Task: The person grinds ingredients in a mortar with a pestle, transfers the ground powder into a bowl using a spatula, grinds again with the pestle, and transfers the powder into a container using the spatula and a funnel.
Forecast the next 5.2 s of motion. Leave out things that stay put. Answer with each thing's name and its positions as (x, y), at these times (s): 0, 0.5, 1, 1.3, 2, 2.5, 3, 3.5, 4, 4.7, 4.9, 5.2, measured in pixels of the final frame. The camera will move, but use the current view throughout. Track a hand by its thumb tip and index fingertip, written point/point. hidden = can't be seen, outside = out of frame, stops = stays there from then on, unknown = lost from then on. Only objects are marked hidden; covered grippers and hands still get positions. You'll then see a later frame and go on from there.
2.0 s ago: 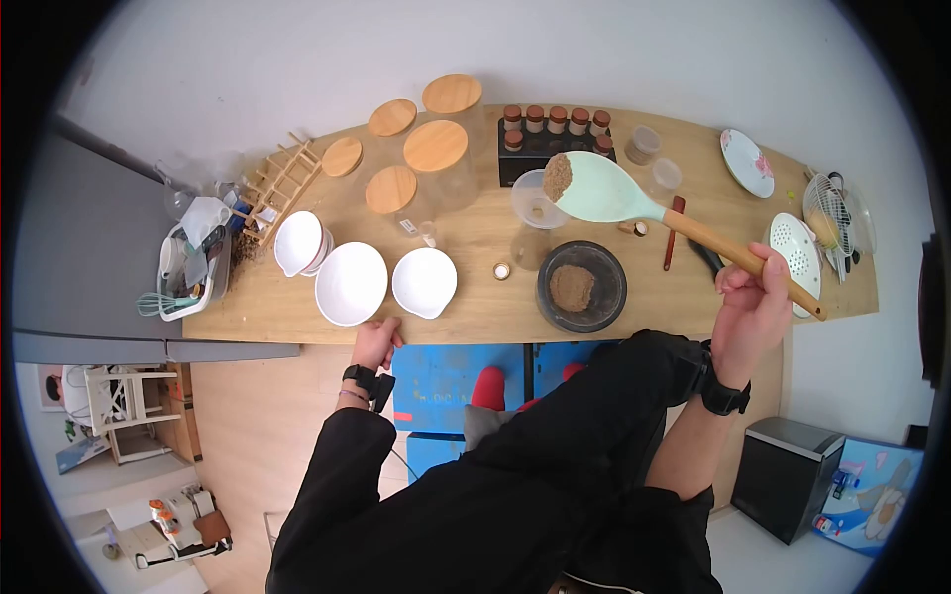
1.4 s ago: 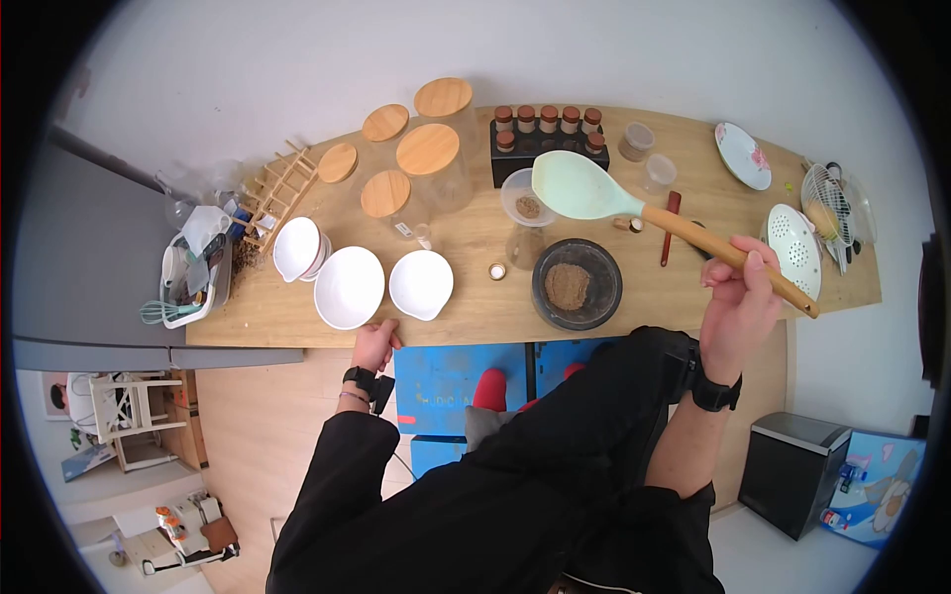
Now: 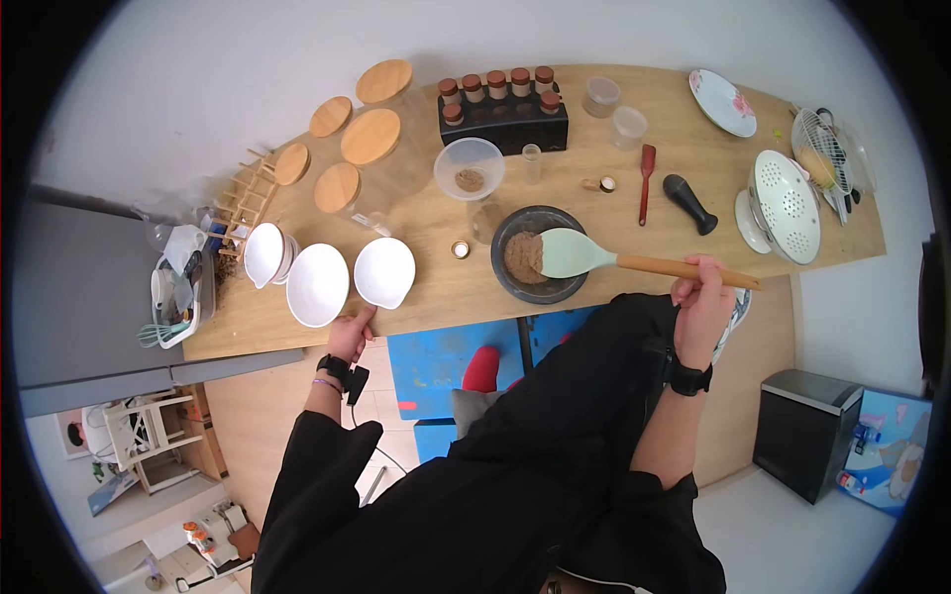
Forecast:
mint green spatula with wooden handle: (624, 261) (691, 207) (590, 159) (585, 161) (651, 248) (658, 264) (666, 273) (617, 263) (641, 256) (666, 172) (621, 163) (596, 171)
left hand: (372, 305)/(365, 338) (370, 303)/(364, 336) (368, 303)/(364, 337) (369, 303)/(364, 337) (371, 307)/(363, 332) (375, 267)/(379, 287) (502, 231)/(486, 249) (500, 225)/(495, 236) (499, 223)/(491, 243) (500, 225)/(490, 249) (499, 224)/(491, 248) (453, 221)/(460, 230)
right hand: (708, 261)/(691, 261) (791, 245)/(769, 230) (731, 192)/(702, 175) (734, 205)/(708, 183) (754, 282)/(734, 271) (754, 291)/(734, 285) (746, 296)/(733, 292) (661, 250)/(655, 258) (720, 252)/(702, 256) (794, 214)/(766, 201) (759, 197)/(732, 185) (722, 208)/(703, 196)

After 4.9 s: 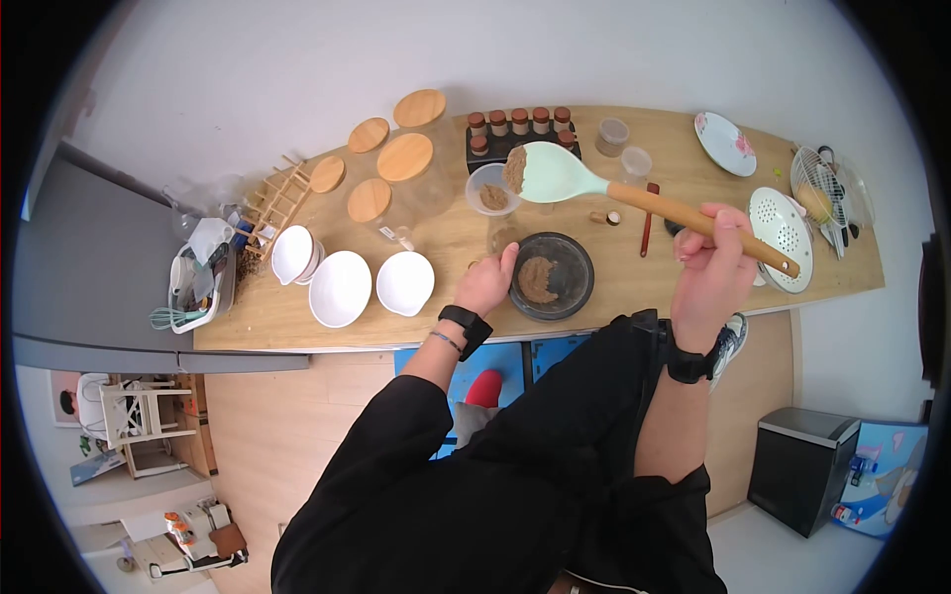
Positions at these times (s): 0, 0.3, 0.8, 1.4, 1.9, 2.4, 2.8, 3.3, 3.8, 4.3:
mint green spatula with wooden handle: (617, 192) (595, 196) (613, 216) (608, 248) (606, 250) (607, 250) (601, 255) (631, 237) (593, 239) (611, 245)
left hand: (514, 246)/(505, 268) (474, 238)/(479, 249) (479, 173)/(479, 185) (486, 176)/(485, 184) (486, 173)/(483, 181) (484, 175)/(481, 182) stops
right hand: (729, 217)/(707, 209) (693, 225)/(679, 216) (686, 272)/(685, 251) (649, 321)/(648, 299) (645, 331)/(635, 310) (645, 339)/(629, 319) (634, 342)/(625, 326) (658, 310)/(641, 287) (628, 292)/(604, 274) (639, 304)/(620, 286)

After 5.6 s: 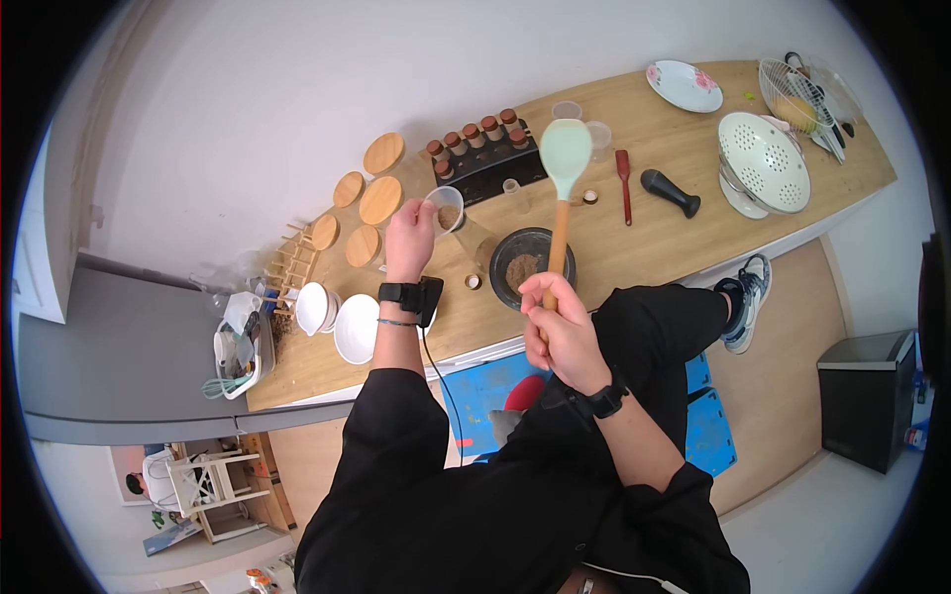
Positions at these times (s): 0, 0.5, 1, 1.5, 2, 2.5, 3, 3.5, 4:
mint green spatula with wooden handle: (562, 211) (477, 228) (487, 222) (482, 199) (471, 211) (457, 211) (458, 210) (464, 215) (458, 230)
right hand: (532, 311)/(527, 296) (488, 302)/(486, 301) (489, 301)/(485, 304) (483, 282)/(481, 287) (485, 293)/(483, 297) (497, 292)/(496, 296) (496, 300)/(495, 303) (502, 301)/(499, 308) (497, 312)/(496, 316)

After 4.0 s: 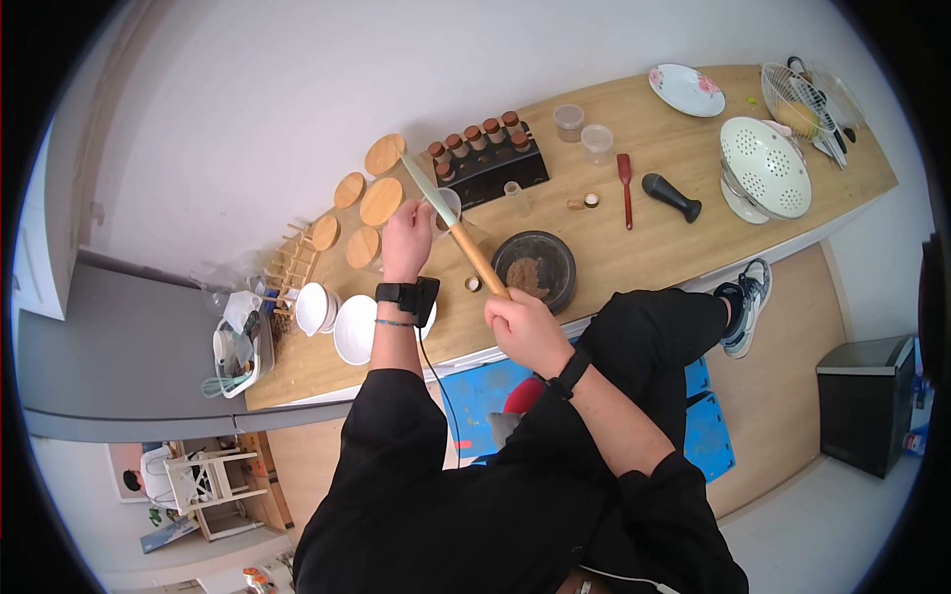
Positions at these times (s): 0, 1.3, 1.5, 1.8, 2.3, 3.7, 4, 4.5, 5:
mint green spatula with wooden handle: (459, 233) (457, 237) (455, 239) (457, 243) (488, 221) (500, 229) (489, 230) (493, 233) (501, 233)
right hand: (498, 315)/(496, 320) (498, 322)/(494, 325) (496, 324)/(493, 327) (497, 328)/(493, 331) (504, 316)/(491, 296) (509, 300)/(509, 264) (509, 301)/(508, 264) (513, 304)/(512, 268) (515, 306)/(514, 272)

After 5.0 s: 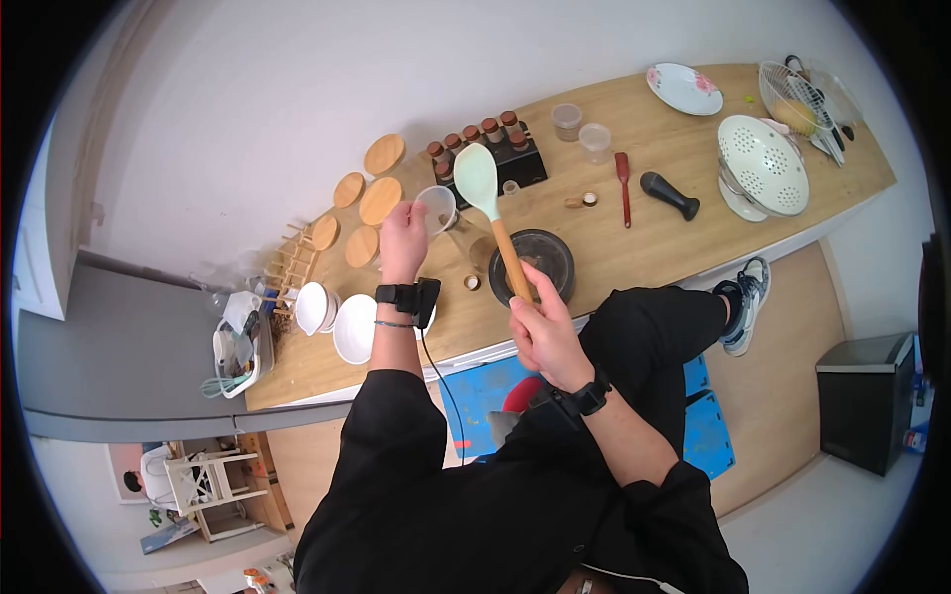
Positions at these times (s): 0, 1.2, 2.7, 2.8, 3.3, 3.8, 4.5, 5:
mint green spatula with wooden handle: (499, 230) (580, 284) (569, 285) (573, 288) (584, 287) (616, 268) (504, 211) (498, 215)
left hand: (420, 203)/(421, 209) (402, 218)/(412, 229) (415, 201)/(424, 216) (416, 200)/(425, 216) (417, 202)/(426, 216) (415, 201)/(425, 215) (415, 203)/(430, 218) (417, 202)/(434, 216)
right hand: (513, 303)/(512, 270) (608, 366)/(581, 354) (597, 283)/(597, 281) (611, 290)/(609, 286) (643, 297)/(632, 288) (696, 282)/(680, 270) (573, 235)/(558, 218) (560, 259)/(548, 238)

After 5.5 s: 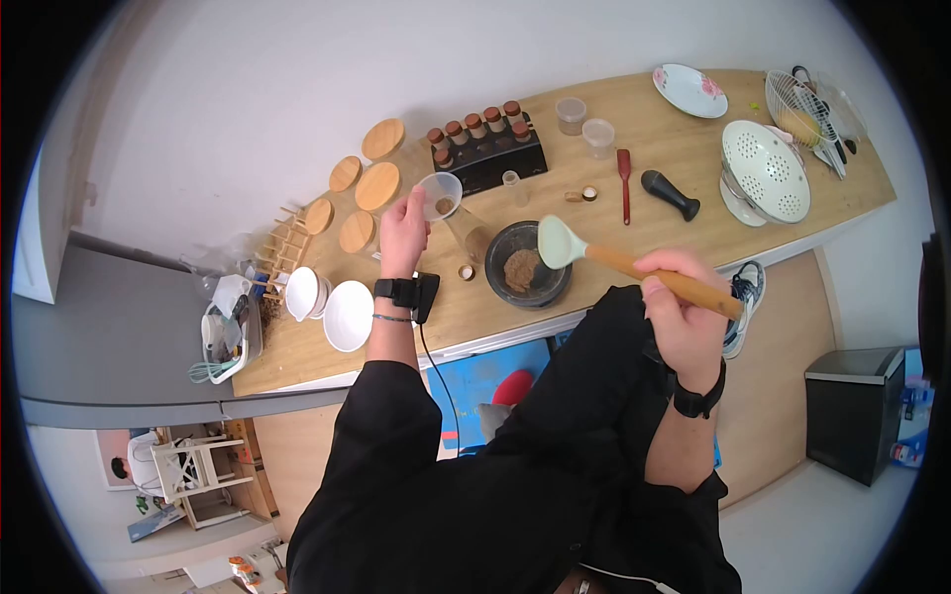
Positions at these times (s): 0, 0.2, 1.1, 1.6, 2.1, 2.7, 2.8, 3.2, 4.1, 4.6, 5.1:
mint green spatula with wooden handle: (597, 254) (586, 268) (595, 261) (590, 204) (513, 198) (593, 258) (583, 258) (583, 260) (599, 204) (512, 194) (595, 256)
right hand: (647, 282)/(642, 269) (619, 279)/(614, 269) (666, 255)/(651, 250) (692, 220)/(673, 207) (587, 238)/(574, 218) (632, 257)/(626, 252) (621, 256)/(615, 252) (642, 250)/(628, 247) (697, 215)/(677, 204) (592, 237)/(572, 218) (638, 246)/(630, 245)

